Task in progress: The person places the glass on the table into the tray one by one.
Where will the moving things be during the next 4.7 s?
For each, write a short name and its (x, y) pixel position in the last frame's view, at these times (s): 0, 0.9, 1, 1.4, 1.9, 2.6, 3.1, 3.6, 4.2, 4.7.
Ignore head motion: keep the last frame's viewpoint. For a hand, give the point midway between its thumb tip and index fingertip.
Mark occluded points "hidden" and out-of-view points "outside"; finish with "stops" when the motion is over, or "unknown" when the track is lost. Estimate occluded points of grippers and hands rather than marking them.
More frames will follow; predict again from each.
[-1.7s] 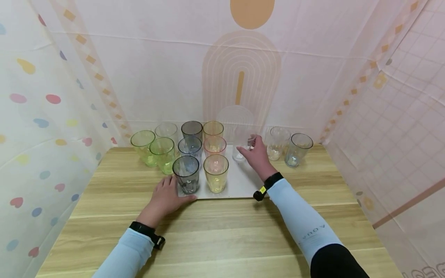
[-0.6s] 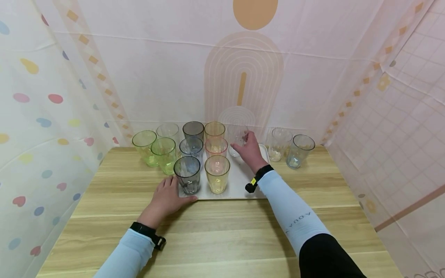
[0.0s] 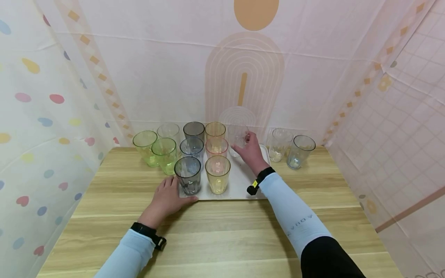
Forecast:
blue glass: (300, 151) (300, 151) (300, 151) (300, 151) (300, 154) (266, 157) (243, 154) (240, 155) stops
right hand: (229, 139) (288, 159) (292, 156) (289, 149) (288, 153) (255, 156) (233, 153) (230, 154) (229, 154) (237, 154)

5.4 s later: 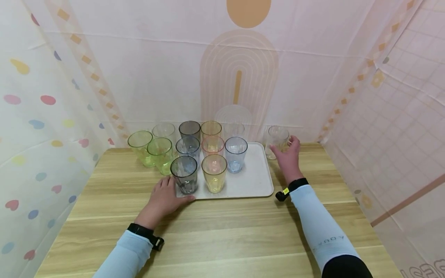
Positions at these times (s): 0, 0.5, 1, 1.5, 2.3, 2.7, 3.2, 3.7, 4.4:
clear glass: (275, 142) (275, 142) (274, 147) (260, 165) (239, 173) stops
right hand: (269, 140) (267, 138) (267, 143) (250, 162) (230, 171) (229, 171) (229, 171) (239, 175) (248, 178)

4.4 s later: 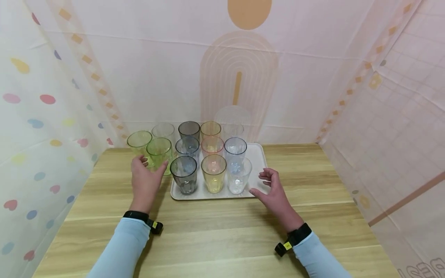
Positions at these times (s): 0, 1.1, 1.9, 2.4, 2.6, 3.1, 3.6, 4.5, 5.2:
green glass: (161, 156) (147, 169) (211, 200) (229, 202) (229, 201) (243, 198) (262, 193) (261, 144) (253, 138)
left hand: (146, 157) (137, 170) (197, 202) (214, 202) (215, 202) (191, 199) (169, 196) (165, 193) (163, 195)
right hand: (247, 178) (251, 179) (232, 192) (220, 199) (219, 201) (233, 196) (252, 190) (253, 140) (245, 131)

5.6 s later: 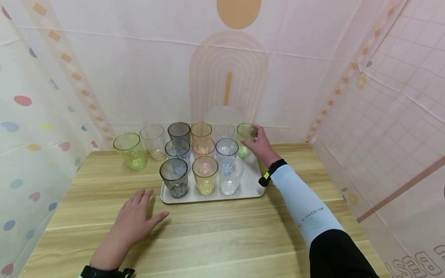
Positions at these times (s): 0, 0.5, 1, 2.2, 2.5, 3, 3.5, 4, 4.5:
green glass: (131, 151) (131, 151) (131, 151) (131, 151) (131, 153) (126, 174) (157, 200) (202, 209) (222, 211)
left hand: (152, 199) (150, 199) (150, 197) (117, 147) (116, 149) (110, 172) (139, 198) (186, 208) (207, 210)
right hand: (237, 133) (244, 137) (250, 176) (251, 196) (251, 196) (251, 196) (246, 197) (230, 202) (217, 209)

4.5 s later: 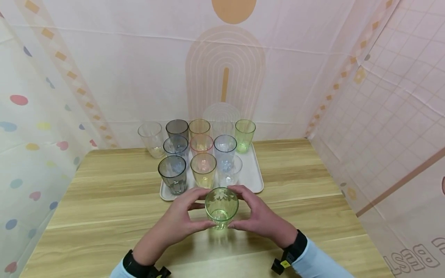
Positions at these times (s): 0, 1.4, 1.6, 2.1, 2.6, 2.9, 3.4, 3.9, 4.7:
green glass: (221, 208) (254, 200) (256, 197) (258, 165) (249, 149) stops
left hand: (206, 207) (154, 202) (152, 200) (152, 199) (150, 199) (149, 199) (147, 199) stops
right hand: (216, 206) (244, 196) (247, 193) (248, 161) (241, 144) (239, 146) (238, 147) (246, 151) (252, 188)

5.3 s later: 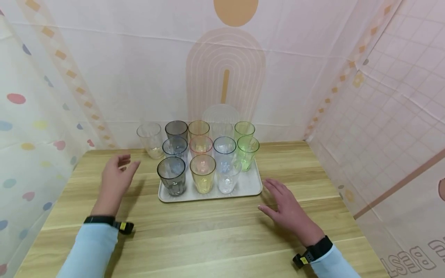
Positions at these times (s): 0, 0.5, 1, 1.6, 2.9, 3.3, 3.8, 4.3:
clear glass: (152, 140) (152, 141) (135, 154) (141, 195) (223, 209) (230, 205) (249, 201) (255, 178)
left hand: (126, 156) (140, 135) (122, 150) (128, 192) (210, 208) (195, 206) (167, 206) (167, 207)
right hand: (250, 193) (254, 193) (255, 192) (252, 192) (213, 208) (220, 204) (240, 197) (246, 174)

